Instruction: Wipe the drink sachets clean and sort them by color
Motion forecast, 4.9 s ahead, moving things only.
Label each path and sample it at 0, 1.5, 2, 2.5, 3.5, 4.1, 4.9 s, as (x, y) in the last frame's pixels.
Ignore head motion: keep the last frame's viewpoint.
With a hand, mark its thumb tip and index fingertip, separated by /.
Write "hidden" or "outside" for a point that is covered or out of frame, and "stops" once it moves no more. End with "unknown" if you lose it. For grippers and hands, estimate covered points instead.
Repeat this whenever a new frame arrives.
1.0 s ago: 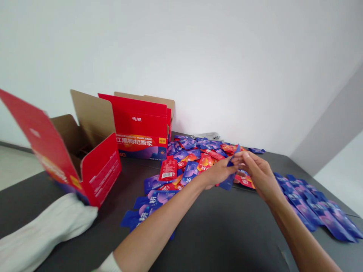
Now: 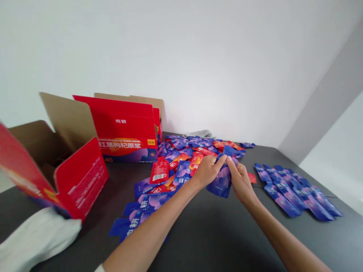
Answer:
blue drink sachet: (223, 175) (274, 172) (309, 193) (355, 221) stops
blue drink sachet: hidden hidden hidden hidden (230, 174) (223, 162) (224, 170)
red drink sachet: (251, 178) (251, 178) (251, 178) (251, 178) (244, 183) (254, 204) (254, 204)
left hand: (226, 155)/(215, 169) (241, 170)/(233, 181) (226, 159)/(225, 158) (205, 139)/(207, 136) (214, 153)/(215, 148) (227, 152)/(225, 149) (225, 150)/(219, 161)
right hand: (227, 159)/(226, 171) (276, 161)/(274, 165) unknown

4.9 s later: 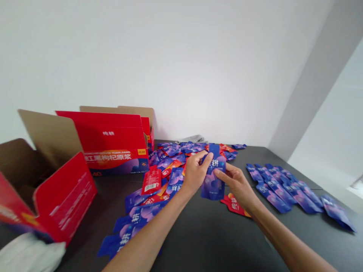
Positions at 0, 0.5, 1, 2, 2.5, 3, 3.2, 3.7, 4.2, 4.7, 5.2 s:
blue drink sachet: (214, 174) hidden hidden (312, 225) (296, 233) (275, 226) stops
red drink sachet: (237, 206) (237, 206) (237, 206) (237, 206) (237, 206) (245, 203) (250, 202) (234, 196) (240, 177) (239, 180) (239, 180)
left hand: (213, 154)/(208, 165) (217, 158)/(213, 156) (215, 160)/(212, 158) (218, 162)/(216, 159) (212, 157)/(211, 153) (224, 174)/(222, 170) (237, 186)/(233, 178) (224, 174)/(222, 176) (220, 176)/(218, 169) (207, 163)/(207, 157) (205, 163)/(205, 157)

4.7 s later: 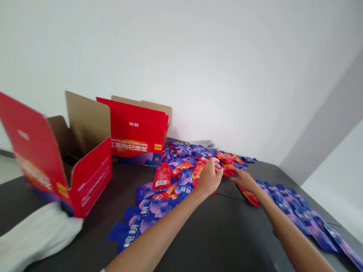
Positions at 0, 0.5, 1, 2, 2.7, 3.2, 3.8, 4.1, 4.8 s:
red drink sachet: (250, 196) (250, 196) (250, 196) hidden (236, 203) stops
red drink sachet: hidden (228, 169) (231, 179) (214, 198) (217, 203) stops
blue drink sachet: (184, 185) (184, 185) (184, 185) (184, 185) hidden hidden (201, 166) (216, 167) (217, 166)
left hand: (220, 170)/(221, 164) (218, 170)/(219, 164) (236, 190)/(229, 167) (225, 187)/(223, 191) (200, 157)/(202, 151) (196, 150)/(197, 144) (209, 150)/(206, 144) (231, 158)/(233, 157) (219, 152)/(216, 163)
right hand: (233, 179)/(232, 171) (232, 173)/(230, 174) (236, 168)/(238, 173) unknown

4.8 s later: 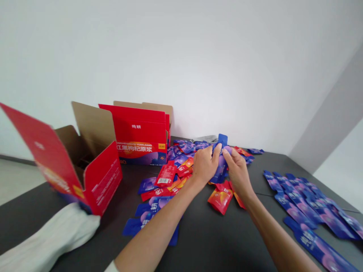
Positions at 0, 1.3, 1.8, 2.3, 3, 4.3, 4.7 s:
blue drink sachet: (220, 160) outside hidden hidden hidden hidden hidden
blue drink sachet: (164, 227) (164, 227) (164, 227) (164, 227) (164, 227) (210, 187) (217, 197)
left hand: (220, 146)/(218, 158) (243, 177)/(246, 174) (241, 220)/(247, 214) (239, 219)/(245, 211) (202, 160)/(200, 153) (216, 165)/(215, 171) (224, 171)/(226, 179)
right hand: (225, 151)/(222, 155) outside unknown

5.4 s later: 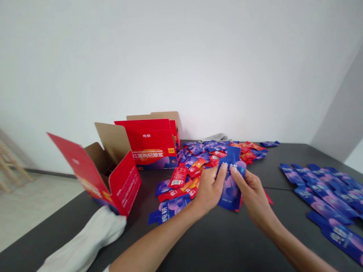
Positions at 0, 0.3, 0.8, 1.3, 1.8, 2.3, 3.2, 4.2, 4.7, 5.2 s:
blue drink sachet: (231, 180) (245, 173) (279, 181) (298, 185) (272, 173) (274, 170) (273, 175) (273, 175) (273, 175) hidden
blue drink sachet: hidden hidden (211, 171) (211, 171) (211, 171) (211, 171) (220, 162) (216, 186) (229, 186) (260, 163)
left hand: (227, 167)/(224, 183) (235, 178)/(232, 192) (249, 212)/(252, 206) (247, 214)/(253, 208) (247, 215)/(253, 208) (241, 203)/(246, 195) (207, 163)/(211, 168) (220, 173)/(217, 188) (231, 183)/(227, 193) (227, 182)/(229, 185)
right hand: (232, 170)/(232, 179) (249, 159)/(250, 172) unknown

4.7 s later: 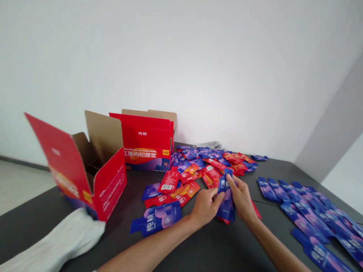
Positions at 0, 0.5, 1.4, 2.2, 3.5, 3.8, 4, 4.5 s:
blue drink sachet: (226, 197) (254, 176) (260, 182) (252, 189) stops
blue drink sachet: hidden hidden hidden hidden hidden hidden (207, 162) (195, 192)
left hand: (225, 194)/(219, 204) (221, 193)/(222, 195) (214, 189)/(215, 185) (183, 154)/(179, 150) (193, 167)/(193, 169) stops
right hand: (228, 177)/(227, 185) (254, 171)/(257, 179) (255, 183)/(256, 180) (197, 170)/(195, 165) (199, 169)/(198, 166) (200, 165)/(201, 163) (208, 164)/(208, 163) (192, 196)/(191, 192)

